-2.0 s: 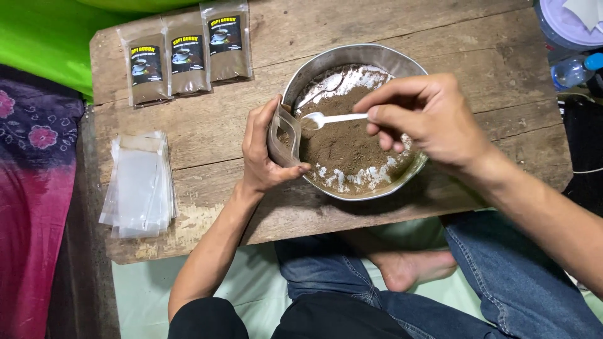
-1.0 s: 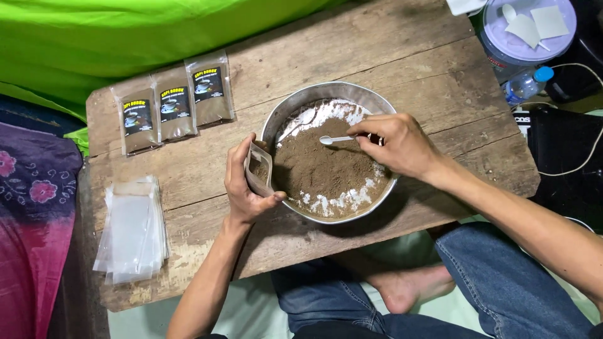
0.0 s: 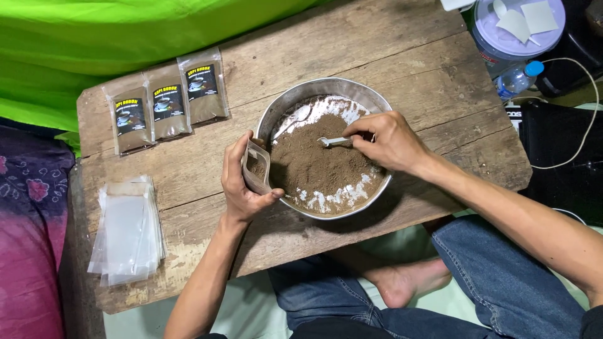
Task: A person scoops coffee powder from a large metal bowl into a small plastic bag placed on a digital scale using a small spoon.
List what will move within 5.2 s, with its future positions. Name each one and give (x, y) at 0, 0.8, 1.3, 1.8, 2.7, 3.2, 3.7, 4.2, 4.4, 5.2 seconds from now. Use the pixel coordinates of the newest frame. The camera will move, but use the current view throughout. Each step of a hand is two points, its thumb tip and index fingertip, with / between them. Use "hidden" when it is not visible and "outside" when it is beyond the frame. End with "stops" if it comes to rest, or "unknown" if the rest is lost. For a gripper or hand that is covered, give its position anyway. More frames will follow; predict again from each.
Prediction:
small white plastic spoon: (336, 140) (331, 131) (329, 130) (330, 127) (299, 148) (271, 155) (334, 140) (335, 148) (337, 144) (334, 136)
right hand: (356, 139)/(346, 137) (356, 126)/(346, 121) (357, 125)/(346, 121) (358, 124)/(347, 118) (332, 142)/(320, 137) (300, 164)/(296, 161) (351, 140)/(345, 137) (354, 149)/(347, 144) (356, 144)/(348, 141) (361, 131)/(350, 127)

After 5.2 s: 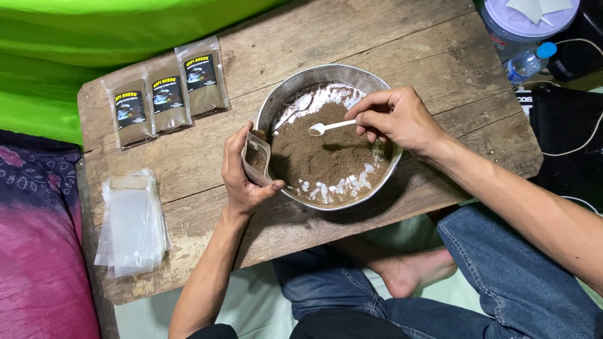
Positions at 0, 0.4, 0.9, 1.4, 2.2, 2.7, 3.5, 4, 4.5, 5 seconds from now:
small white plastic spoon: (334, 125) (332, 125) (325, 125) (315, 127) (296, 143) (260, 155) (338, 136) (340, 125) (315, 133) (291, 146)
right hand: (361, 120)/(350, 115) (360, 119)/(349, 114) (354, 116)/(342, 112) (348, 117)/(335, 110) (330, 131)/(316, 128) (282, 167)/(279, 164) (356, 135)/(350, 131) (364, 122)/(354, 118) (346, 123)/(335, 119) (320, 139)/(311, 134)

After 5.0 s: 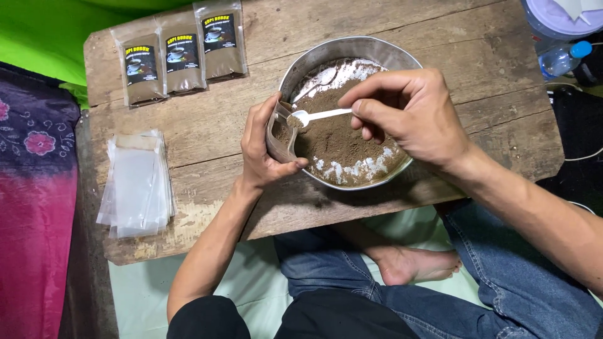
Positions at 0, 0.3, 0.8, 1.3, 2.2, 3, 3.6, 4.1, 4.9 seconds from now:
small white plastic spoon: (321, 115) (290, 124) (358, 89) (362, 109) (305, 120) (363, 98) (364, 97) (364, 80) (321, 113)
right hand: (353, 110)/(344, 104) (321, 135)/(312, 127) (390, 90)/(375, 85) (384, 111)/(374, 108) (342, 123)/(329, 123) (385, 99)/(376, 94) (388, 95)/(377, 92) (395, 78)/(384, 71) (355, 108)/(342, 103)

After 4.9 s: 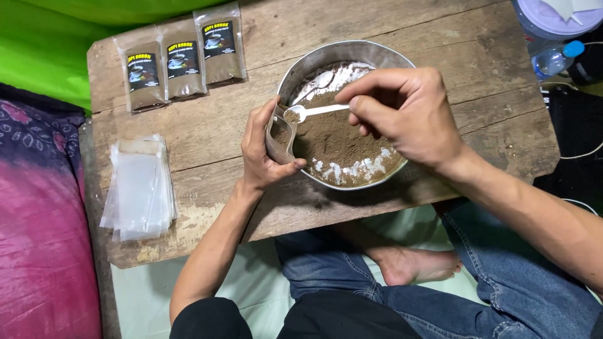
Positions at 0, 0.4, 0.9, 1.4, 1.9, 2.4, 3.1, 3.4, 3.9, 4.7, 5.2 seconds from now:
small white plastic spoon: (318, 110) (296, 113) (351, 101) (357, 103) (360, 85) (296, 126) (355, 115) (358, 113) (358, 88) (360, 86) (369, 101)
right hand: (351, 105)/(339, 99) (330, 123)/(325, 120) (376, 101)/(367, 96) (377, 105)/(369, 101) (398, 92)/(388, 86) (357, 128)/(347, 125) (371, 117)/(363, 111) (377, 112)/(369, 108) (391, 84)/(381, 79) (386, 86)/(374, 82) (387, 101)/(378, 99)

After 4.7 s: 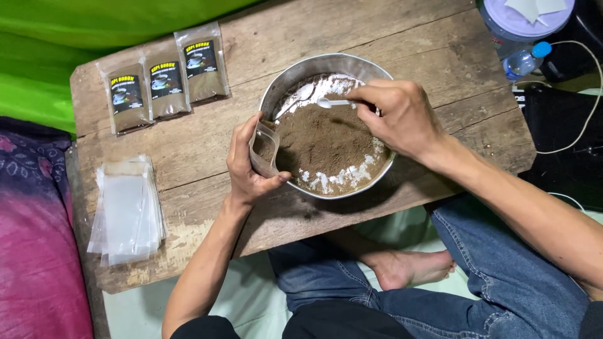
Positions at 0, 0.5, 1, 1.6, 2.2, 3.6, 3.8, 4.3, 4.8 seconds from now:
small white plastic spoon: (336, 103) (347, 115) (340, 99) (325, 100) (383, 103) (384, 95) (393, 89) stops
clear unlabeled plastic bag of coffee powder: (264, 149) (263, 150) (264, 151) (266, 149) (260, 152) (256, 161) (254, 167) (235, 162) (226, 175)
left hand: (297, 173)/(261, 113) (296, 174)/(260, 115) (292, 177)/(260, 115) (294, 175)/(262, 113) (293, 175)/(258, 115) (285, 184)/(252, 125) (283, 189)/(249, 129) (256, 184)/(228, 123) (226, 179)/(205, 126)
right hand: (360, 101)/(350, 98) (364, 115)/(355, 113) (369, 94)/(358, 92) (353, 95)/(343, 95) (394, 101)/(402, 105) (397, 77)/(395, 75) (394, 61)/(398, 67) (337, 95)/(359, 107) (354, 70)/(365, 85)

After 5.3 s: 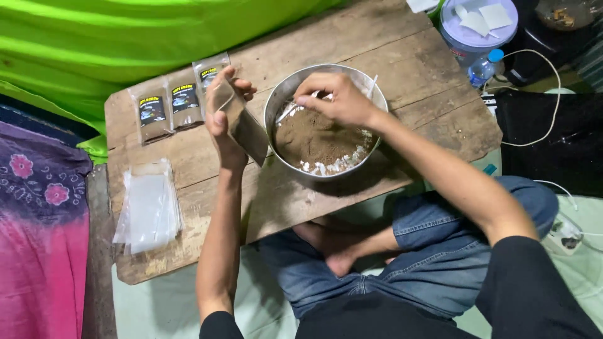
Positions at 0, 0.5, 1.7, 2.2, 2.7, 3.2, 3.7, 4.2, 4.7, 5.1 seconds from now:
clear unlabeled plastic bag of coffee powder: (240, 122) (278, 83) (290, 81) (293, 90) (295, 95) (297, 98) (298, 97) (298, 96) (301, 98) (301, 101)
left hand: (218, 116)/(229, 67) (238, 51)/(290, 11) (296, 107)/(290, 112) (301, 113)/(298, 120) (299, 111)/(298, 118) (301, 111)/(294, 122) (302, 109)/(295, 122) (298, 109)/(293, 121) stops
right hand: (298, 100)/(295, 101) (297, 119)/(296, 113) (301, 102)/(314, 107) (307, 105)/(318, 111) (310, 105)/(322, 113) (308, 106)/(316, 113) (306, 103)/(313, 111) (305, 103)/(316, 109) (300, 95)/(306, 102) (305, 103)/(314, 109)

